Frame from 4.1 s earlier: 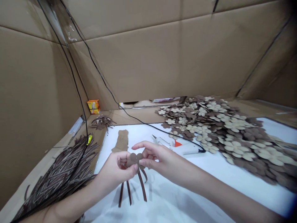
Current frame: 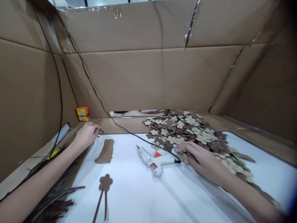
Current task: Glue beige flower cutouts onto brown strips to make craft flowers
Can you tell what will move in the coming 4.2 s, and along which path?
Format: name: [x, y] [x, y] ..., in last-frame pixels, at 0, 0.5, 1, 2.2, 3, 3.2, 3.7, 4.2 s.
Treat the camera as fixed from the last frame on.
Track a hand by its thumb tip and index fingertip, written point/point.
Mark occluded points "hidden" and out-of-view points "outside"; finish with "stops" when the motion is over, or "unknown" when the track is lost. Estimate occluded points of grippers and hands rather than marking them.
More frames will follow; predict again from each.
white hot glue gun: [157, 161] [157, 161] hidden [167, 158] [154, 183] [154, 181] [159, 173] [158, 173]
beige flower cutout: hidden hidden [126, 181] [123, 170] [125, 168] [125, 167] stops
brown flower with strip tails: [100, 131] [93, 129] hidden hidden hidden hidden hidden hidden
left hand: [99, 130]/[100, 130] [103, 159]/[106, 163] [109, 181]/[109, 190] [112, 191]/[122, 174] [111, 188]/[122, 173] [113, 190]/[123, 174] [116, 186]/[126, 171] [119, 190]/[129, 170]
right hand: [187, 152]/[177, 150] [172, 141]/[169, 142] [140, 159]/[133, 153] [162, 159]/[162, 160] [152, 177]/[151, 177] [151, 177]/[151, 176] [158, 170]/[155, 172] [158, 171]/[154, 171]

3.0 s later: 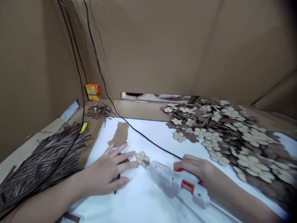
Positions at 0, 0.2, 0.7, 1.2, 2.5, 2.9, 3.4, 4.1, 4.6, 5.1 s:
white hot glue gun: [180, 182] [180, 180] [189, 173] [188, 170] [182, 164] [181, 163] [181, 162] [179, 146] [177, 158] [243, 197]
left hand: [128, 180]/[140, 166] [130, 183]/[142, 166] [133, 180]/[146, 164] [136, 184]/[149, 164] [136, 182]/[149, 163] [137, 182]/[149, 163] [136, 182]/[148, 165] [135, 182]/[148, 166] [83, 144]/[77, 144] [80, 146]/[78, 149]
right hand: [178, 175]/[175, 175] [178, 175]/[175, 174] [187, 169]/[181, 169] [186, 170]/[179, 168] [182, 173]/[183, 174] [181, 173]/[184, 175] [183, 172]/[185, 175] [197, 151]/[186, 141] [191, 153]/[179, 147] [202, 152]/[182, 144]

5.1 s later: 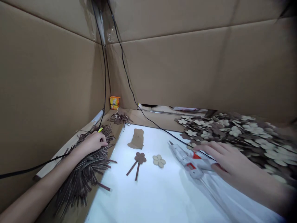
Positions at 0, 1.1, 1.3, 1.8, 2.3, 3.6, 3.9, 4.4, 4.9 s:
folded brown strip: hidden [128, 130] [141, 135] [154, 141] [151, 142] [151, 143] stops
left hand: [106, 143]/[105, 146] [127, 110]/[126, 117] [124, 117]/[122, 115] [152, 139]/[153, 144] [156, 139]/[152, 140] [154, 141]/[149, 137] [155, 141]/[151, 139] [153, 138]/[147, 135] [153, 138]/[148, 135]
right hand: [213, 160]/[195, 152] [127, 132]/[127, 135] [137, 135]/[138, 137] [153, 135]/[157, 134] [149, 144]/[150, 141] [146, 150]/[148, 160] [145, 153]/[148, 163] [147, 151]/[146, 160] [145, 155]/[144, 160]

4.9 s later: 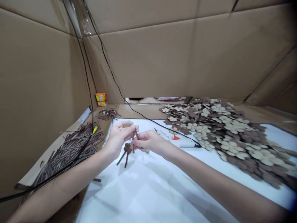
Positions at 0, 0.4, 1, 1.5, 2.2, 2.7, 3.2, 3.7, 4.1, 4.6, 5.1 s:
folded brown strip: [135, 133] [134, 131] [141, 145] [145, 151] [141, 145] [142, 152] [140, 151] [139, 142] [139, 148] [142, 149] [143, 149]
left hand: [137, 126]/[132, 125] [136, 124]/[131, 121] [146, 137]/[139, 129] [144, 140]/[143, 135] [147, 140]/[144, 145] [150, 144]/[147, 148] [149, 141]/[143, 148] [141, 145]/[137, 144] [140, 148]/[142, 144] [143, 149]/[148, 140] [142, 150]/[146, 141]
right hand: [131, 143]/[131, 148] [133, 143]/[131, 147] [141, 137]/[142, 139] [145, 142]/[145, 145] [143, 135]/[144, 140] [145, 140]/[144, 145] [147, 140]/[145, 144] [148, 150]/[148, 148] [152, 149]/[144, 143] [147, 155]/[147, 149] [156, 157]/[144, 151]

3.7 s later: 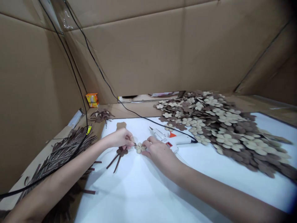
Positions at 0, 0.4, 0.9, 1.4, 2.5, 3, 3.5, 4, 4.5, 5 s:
beige flower cutout: [140, 148] [142, 152] [140, 154] [139, 153] [138, 151] [138, 151] [138, 151] [138, 152] [139, 152] [141, 155]
folded brown strip: [134, 144] [135, 149] [138, 151] [139, 151] [136, 149] [134, 151] [131, 152] [130, 153] [130, 155] [135, 157]
left hand: [136, 146]/[132, 146] [136, 150]/[138, 145] [139, 151]/[143, 140] [138, 152]/[142, 141] [139, 153]/[142, 142] [139, 153]/[142, 143] [139, 150]/[142, 144] [136, 150]/[140, 144] [137, 153]/[141, 146] [141, 149]/[134, 154]
right hand: [144, 151]/[144, 148] [148, 150]/[140, 144] [144, 157]/[143, 150] [153, 159]/[140, 153] [145, 162]/[138, 152] [146, 162]/[138, 153] [146, 162]/[140, 151] [147, 162]/[139, 154] [147, 162]/[141, 151] [147, 160]/[143, 147]

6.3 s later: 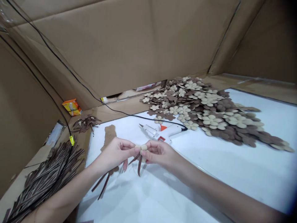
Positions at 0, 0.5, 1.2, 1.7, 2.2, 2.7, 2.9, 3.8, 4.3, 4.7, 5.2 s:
folded brown strip: [139, 160] [142, 164] [144, 161] [145, 159] [144, 159] [146, 162] [146, 163] [144, 160] [145, 162] [144, 157] [144, 162]
left hand: [141, 147]/[137, 158] [145, 153]/[139, 161] [145, 155]/[141, 156] [146, 153]/[143, 154] [144, 153]/[141, 153] [147, 156]/[142, 158] [149, 158]/[142, 158] [147, 151]/[141, 156] [149, 155]/[143, 158] [147, 150]/[142, 152] [145, 151]/[142, 146]
right hand: [139, 154]/[143, 154] [140, 156]/[147, 156] [142, 154]/[142, 149] [143, 148]/[144, 149] [144, 149]/[143, 149] [145, 153]/[145, 156] [144, 153]/[144, 157] [144, 155]/[144, 157] [144, 155]/[146, 157] [142, 154]/[144, 157] [144, 159]/[149, 160]

